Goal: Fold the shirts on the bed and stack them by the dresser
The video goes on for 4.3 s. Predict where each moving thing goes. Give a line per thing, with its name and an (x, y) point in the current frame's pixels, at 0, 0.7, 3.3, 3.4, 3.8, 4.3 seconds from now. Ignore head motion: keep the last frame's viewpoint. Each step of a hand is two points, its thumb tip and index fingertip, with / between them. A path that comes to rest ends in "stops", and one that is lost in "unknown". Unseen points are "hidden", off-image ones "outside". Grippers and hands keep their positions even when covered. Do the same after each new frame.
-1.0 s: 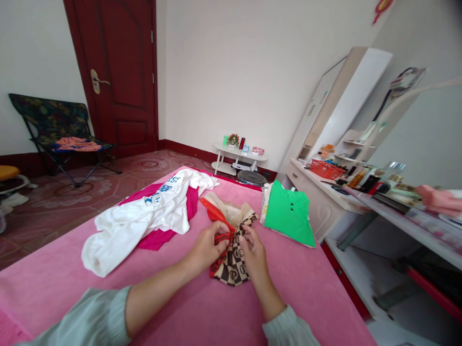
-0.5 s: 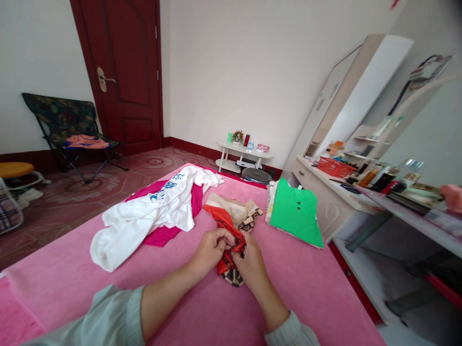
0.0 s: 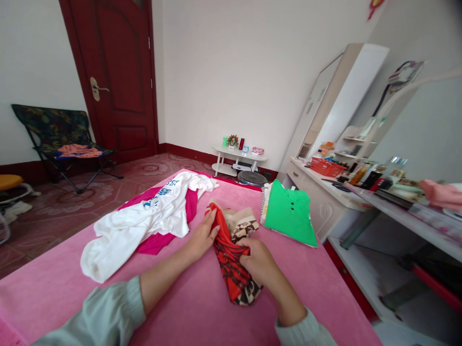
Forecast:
red and brown checkered shirt: (232, 253) (234, 254) hidden (288, 209) (292, 206) (289, 208)
left hand: (218, 226)/(218, 209) (225, 210)/(230, 208) (216, 210)/(215, 204) (216, 210)/(215, 204) (218, 213)/(218, 207) (218, 212)/(218, 208)
right hand: (245, 260)/(233, 252) (233, 252)/(228, 241) unknown

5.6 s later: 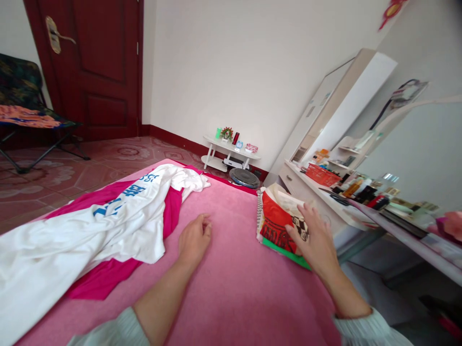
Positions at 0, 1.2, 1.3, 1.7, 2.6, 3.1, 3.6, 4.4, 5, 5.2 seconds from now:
red and brown checkered shirt: (286, 221) (320, 277) stops
white T-shirt with blue print: (108, 223) (108, 223) (108, 223) (108, 223) (108, 223) (127, 214) (128, 216) (160, 277) (175, 256) (170, 264)
left hand: (207, 226)/(209, 218) (221, 272)/(217, 247) (220, 278)/(216, 251) (219, 279)/(215, 252) (190, 295)/(203, 269) (123, 228)/(120, 210) (129, 219)/(125, 211) outside (156, 240)/(163, 234) (158, 240)/(164, 233)
right hand: (293, 229)/(298, 210) (232, 270)/(238, 252) (233, 269)/(238, 252) (238, 269)/(238, 255) (240, 265)/(237, 257) (240, 267)/(236, 258) (240, 271)/(235, 261) (252, 266)/(251, 252) outside/(184, 318) outside/(173, 339)

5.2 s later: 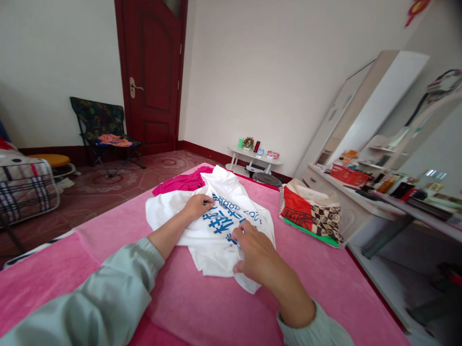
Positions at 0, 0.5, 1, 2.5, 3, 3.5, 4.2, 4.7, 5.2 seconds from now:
white T-shirt with blue print: (219, 223) (229, 212) (256, 221) (245, 204) (240, 206) (199, 251) (207, 264) (208, 260) (294, 222)
left hand: (212, 205)/(214, 203) (212, 186)/(213, 186) (211, 232)/(224, 211) (197, 184)/(200, 182) (198, 182)/(202, 179) (218, 197)/(206, 185) (251, 235)/(250, 235) (247, 214)/(246, 213) (239, 220)/(245, 213)
right hand: (234, 276)/(231, 243) (281, 214)/(283, 216) (330, 212)/(340, 213) (302, 218)/(301, 220) (266, 245)/(269, 232) (229, 254)/(225, 249) (233, 233)/(232, 221) (231, 239)/(230, 240) (326, 198)/(325, 195)

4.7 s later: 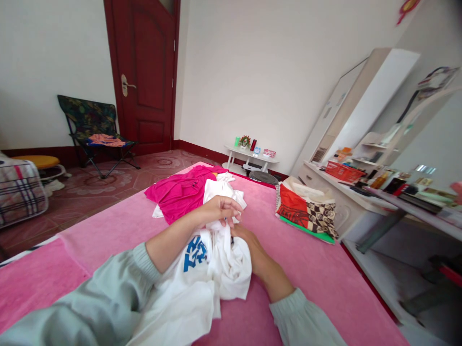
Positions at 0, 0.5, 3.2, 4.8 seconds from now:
white T-shirt with blue print: (202, 261) (289, 220) (276, 226) (234, 249)
left hand: (241, 213)/(241, 213) (233, 220)/(239, 212) (242, 213)/(238, 205) (222, 186)/(223, 189)
right hand: (226, 240)/(225, 240) (321, 195)/(320, 191) (303, 204)/(303, 195) (263, 238)/(259, 229)

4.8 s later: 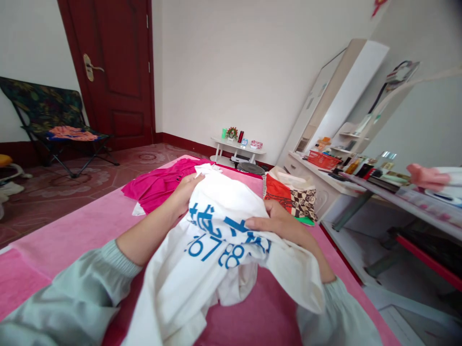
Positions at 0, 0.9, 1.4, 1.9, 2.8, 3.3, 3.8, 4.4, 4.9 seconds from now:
white T-shirt with blue print: (220, 240) (215, 252) (219, 276) (216, 207) (204, 234) (208, 216) (207, 214) (213, 218) (212, 219)
left hand: (207, 178)/(209, 181) (189, 242)/(191, 221) (168, 188)/(170, 178) (202, 207)/(209, 194) unknown
right hand: (247, 227)/(244, 218) (246, 250)/(240, 234) unknown

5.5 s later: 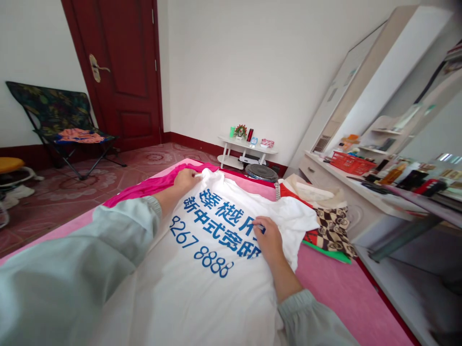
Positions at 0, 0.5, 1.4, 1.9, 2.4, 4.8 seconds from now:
white T-shirt with blue print: (213, 252) (210, 243) (210, 252) (218, 250) (220, 253) (204, 291)
left hand: (202, 179)/(198, 178) (232, 277)/(235, 285) (235, 223)/(234, 211) stops
right hand: (258, 227)/(252, 224) (259, 228)/(254, 228) (256, 227)/(251, 222) (266, 198)/(271, 191) (264, 199)/(266, 194) outside

